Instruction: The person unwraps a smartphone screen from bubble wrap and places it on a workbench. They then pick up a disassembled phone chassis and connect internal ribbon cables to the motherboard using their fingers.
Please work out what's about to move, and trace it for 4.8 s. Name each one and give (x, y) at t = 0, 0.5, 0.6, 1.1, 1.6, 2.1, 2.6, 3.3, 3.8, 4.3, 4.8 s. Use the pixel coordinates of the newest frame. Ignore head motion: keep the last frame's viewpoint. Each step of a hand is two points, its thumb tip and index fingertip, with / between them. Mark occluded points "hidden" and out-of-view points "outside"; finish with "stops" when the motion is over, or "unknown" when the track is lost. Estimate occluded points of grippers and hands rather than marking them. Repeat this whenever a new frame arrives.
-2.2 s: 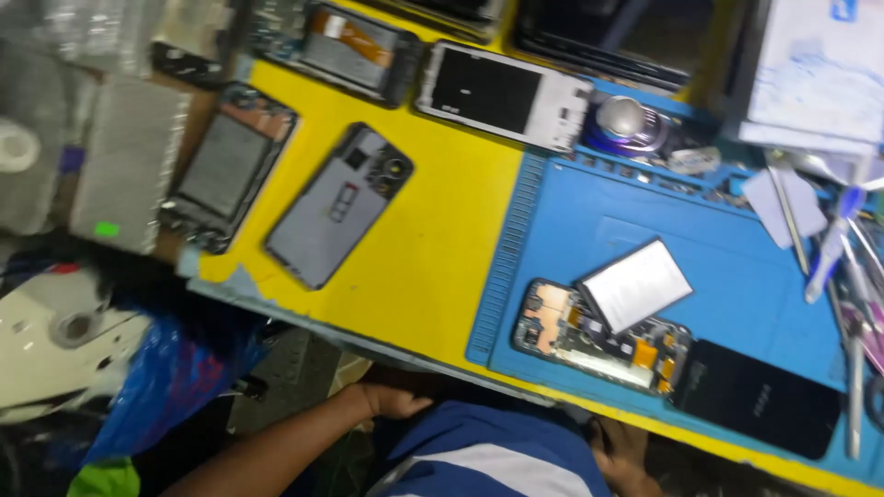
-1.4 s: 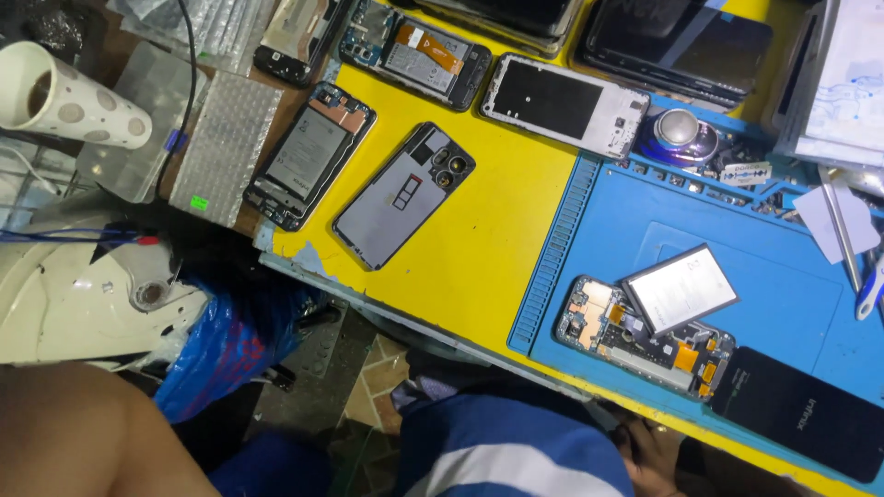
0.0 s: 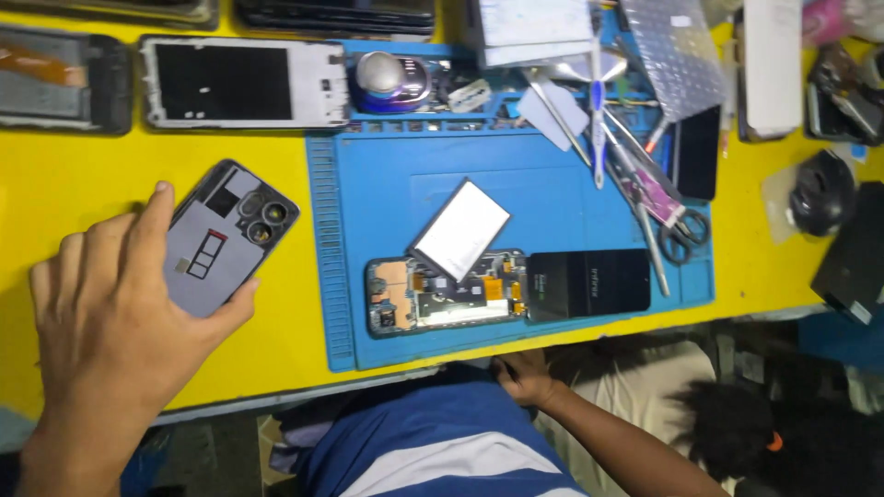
purple-grey phone back cover: (218, 248) (203, 223) (214, 215) (257, 201) (178, 190) stops
white battery packets: (532, 25) (532, 25) (532, 25) (532, 25) (532, 25) outside outside outside outside outside outside
bubble wrap screen sleeve: hidden hidden hidden hidden hidden hidden outside outside outside (350, 62) (366, 101)
replacement phone screen: hidden hidden hidden hidden hidden hidden hidden outside outside (351, 62) (366, 101)
empty bubble wrap sleeve: (677, 52) (677, 52) (677, 52) (677, 52) (677, 52) (677, 52) (677, 52) (677, 52) (677, 52) (675, 26) outside
left hand: (247, 296)/(160, 190) (251, 270)/(213, 150) (250, 263)/(232, 143) (224, 248)/(226, 144) (247, 299)/(223, 210) (466, 30)/outside (483, 26)/outside (516, 18)/outside (362, 4)/outside (310, 101)/(323, 61) (329, 137)/(341, 101)
right hand: (498, 362)/(485, 345) (495, 358)/(485, 345) (495, 358)/(492, 359) (496, 366)/(485, 343) (511, 398)/(511, 391) outside outside outside outside outside outside

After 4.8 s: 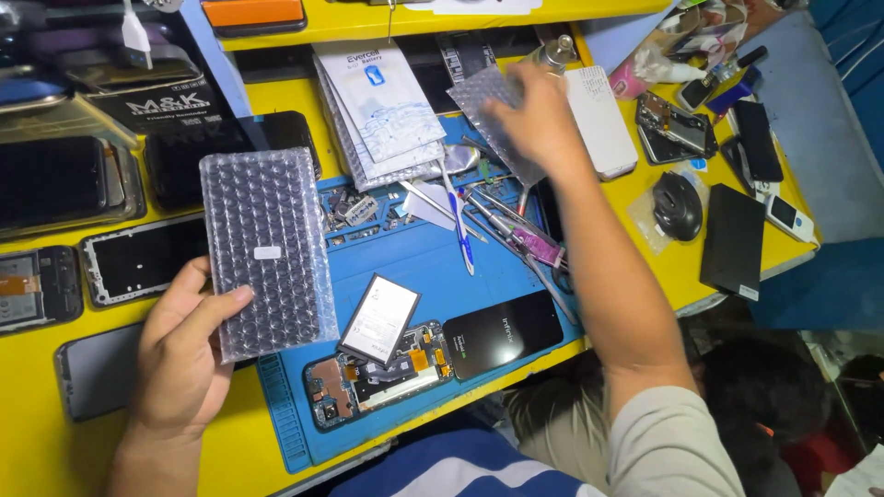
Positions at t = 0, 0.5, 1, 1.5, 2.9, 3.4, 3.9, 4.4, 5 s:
bubble wrap screen sleeve: (268, 253) (286, 259) (304, 326) (326, 344) (292, 103) (290, 108) (287, 93) (298, 77) (292, 107)
replacement phone screen: (268, 253) (287, 259) (301, 326) (333, 341) (496, 234) (499, 251) (496, 250) (499, 226) (449, 258)
empty bubble wrap sleeve: (490, 117) (453, 116) (359, 103) (359, 103) hidden hidden hidden hidden hidden
left hand: (241, 289)/(250, 256) (264, 295)/(267, 264) (261, 317)/(284, 312) (299, 313)/(385, 330) (324, 126)/(262, 109) (334, 183)/(278, 90) (324, 182)/(300, 71) (309, 105)/(301, 81) (316, 155)/(317, 118)
right hand: (483, 103)/(505, 67) (461, 113)/(472, 70) (375, 204)/(382, 202) (385, 249)/(407, 283) (549, 200)/(537, 201) (553, 222)/(542, 224) (548, 228)/(539, 233) (522, 280)/(512, 219) (490, 280)/(441, 246)

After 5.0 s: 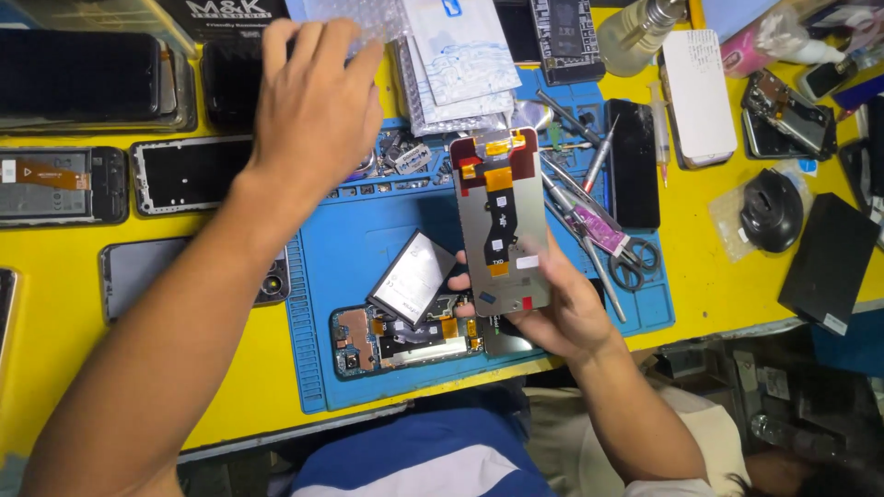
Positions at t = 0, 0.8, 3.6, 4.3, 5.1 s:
replacement phone screen: (500, 221) (480, 244) (615, 297) (577, 276) (539, 254)
left hand: (371, 84)/(377, 39) (421, 338)/(420, 336) outside outside outside
right hand: (544, 252)/(492, 207) (503, 298)/(433, 245) (623, 281)/(598, 233) unknown

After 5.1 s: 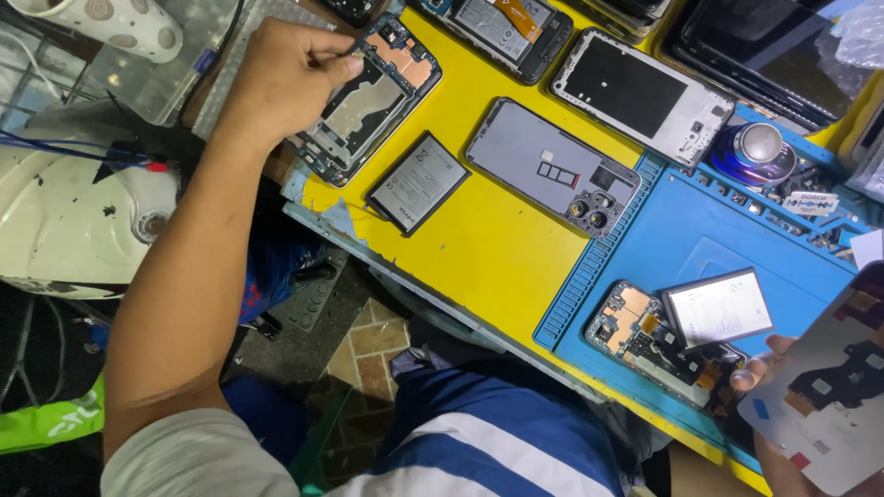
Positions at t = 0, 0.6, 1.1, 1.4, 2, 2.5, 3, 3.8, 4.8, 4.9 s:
replacement phone screen: (826, 384) (825, 378) (824, 377) (818, 367) (816, 363) (788, 326) (469, 69) (441, 71) (454, 73) (457, 70)
phone chassis with motherboard: (362, 101) (367, 107) (369, 109) (369, 99) (327, 79) (342, 82) (339, 74) (314, 71) (238, 67) (246, 77)
left hand: (356, 64)/(362, 42) (360, 57)/(361, 44) (389, 135)/(362, 39) (384, 130)/(367, 64) (335, 42)/(339, 76) (353, 79)/(358, 56) (355, 82)/(358, 49) (325, 56)/(327, 47) (189, 30)/(271, 18) (199, 36)/(285, 22)
right hand: outside (882, 439)/(803, 336) (879, 438)/(795, 335) outside/(796, 314) outside/(793, 317) (863, 369)/(765, 268) (501, 44)/(452, 49) (461, 44)/(447, 47) (471, 51)/(455, 36) (482, 49)/(443, 51)

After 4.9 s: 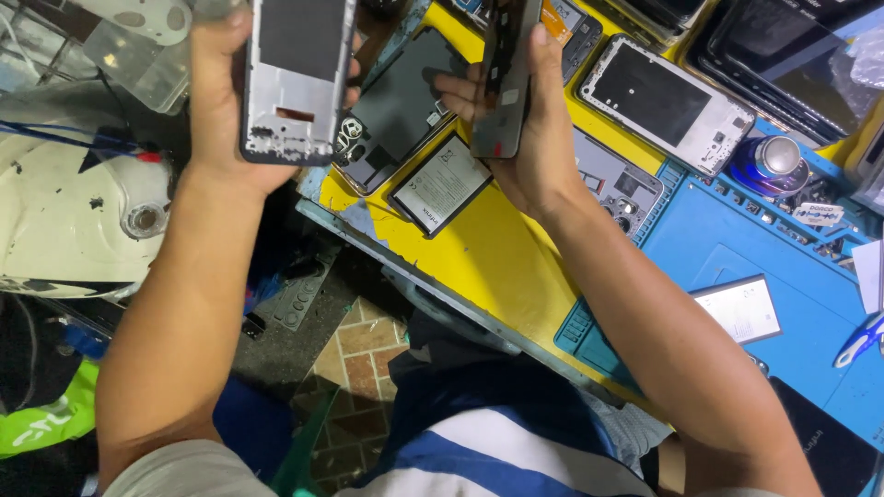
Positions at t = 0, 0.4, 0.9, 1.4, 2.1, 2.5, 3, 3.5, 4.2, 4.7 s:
replacement phone screen: (506, 69) (708, 101) (854, 316) (803, 331) outside outside outside (880, 409) (826, 405) (836, 360)
phone chassis with motherboard: (296, 66) (503, 166) (693, 306) (620, 290) (679, 299) (679, 299) (679, 299) (679, 299) (679, 299) (574, 282)
left hand: (246, 19)/(329, 9) (463, 131)/(534, 136) (598, 337)/(627, 268) (558, 318)/(588, 259) (731, 386)/(748, 386) (726, 318)/(733, 324) (788, 254)/(803, 252) (837, 332)/(880, 330) (664, 332)/(697, 268) (503, 329)/(514, 235)
right hand: (546, 49)/(483, 48) (799, 97)/(669, 78) outside/(814, 281) outside/(758, 304) (855, 471)/(843, 346) outside/(872, 379) outside/(843, 326) outside/(798, 362) (829, 478)/(816, 367) (805, 437)/(845, 340)

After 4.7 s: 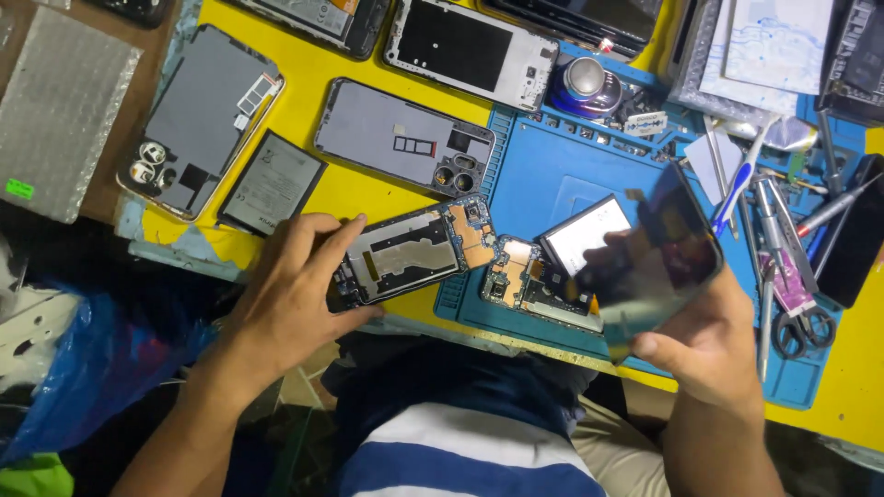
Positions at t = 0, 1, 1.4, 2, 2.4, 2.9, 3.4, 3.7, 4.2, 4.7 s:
replacement phone screen: (652, 262) (581, 256) (545, 268) (417, 238) (513, 274) (613, 304) (568, 335) (565, 334) (597, 348) (638, 324)
phone chassis with motherboard: (412, 253) (413, 280) (332, 287) (387, 282) (430, 292) (512, 331) (541, 344) (562, 351) (576, 367) (685, 347)
left hand: (377, 316)/(357, 220) (464, 273)/(424, 217) (441, 320)/(372, 168) (446, 334)/(429, 192) (469, 347)/(469, 209) (498, 383)/(524, 244) (515, 398)/(547, 257) (526, 402)/(563, 264) (561, 422)/(606, 268) (626, 406)/(677, 264)
right hand: (639, 343)/(658, 241) (576, 341)/(542, 235) (541, 340)/(533, 239) (469, 360)/(454, 193) (531, 370)/(541, 235) (590, 387)/(629, 274) (579, 398)/(598, 308) (578, 403)/(600, 313) (581, 406)/(602, 316) (595, 387)/(646, 303)

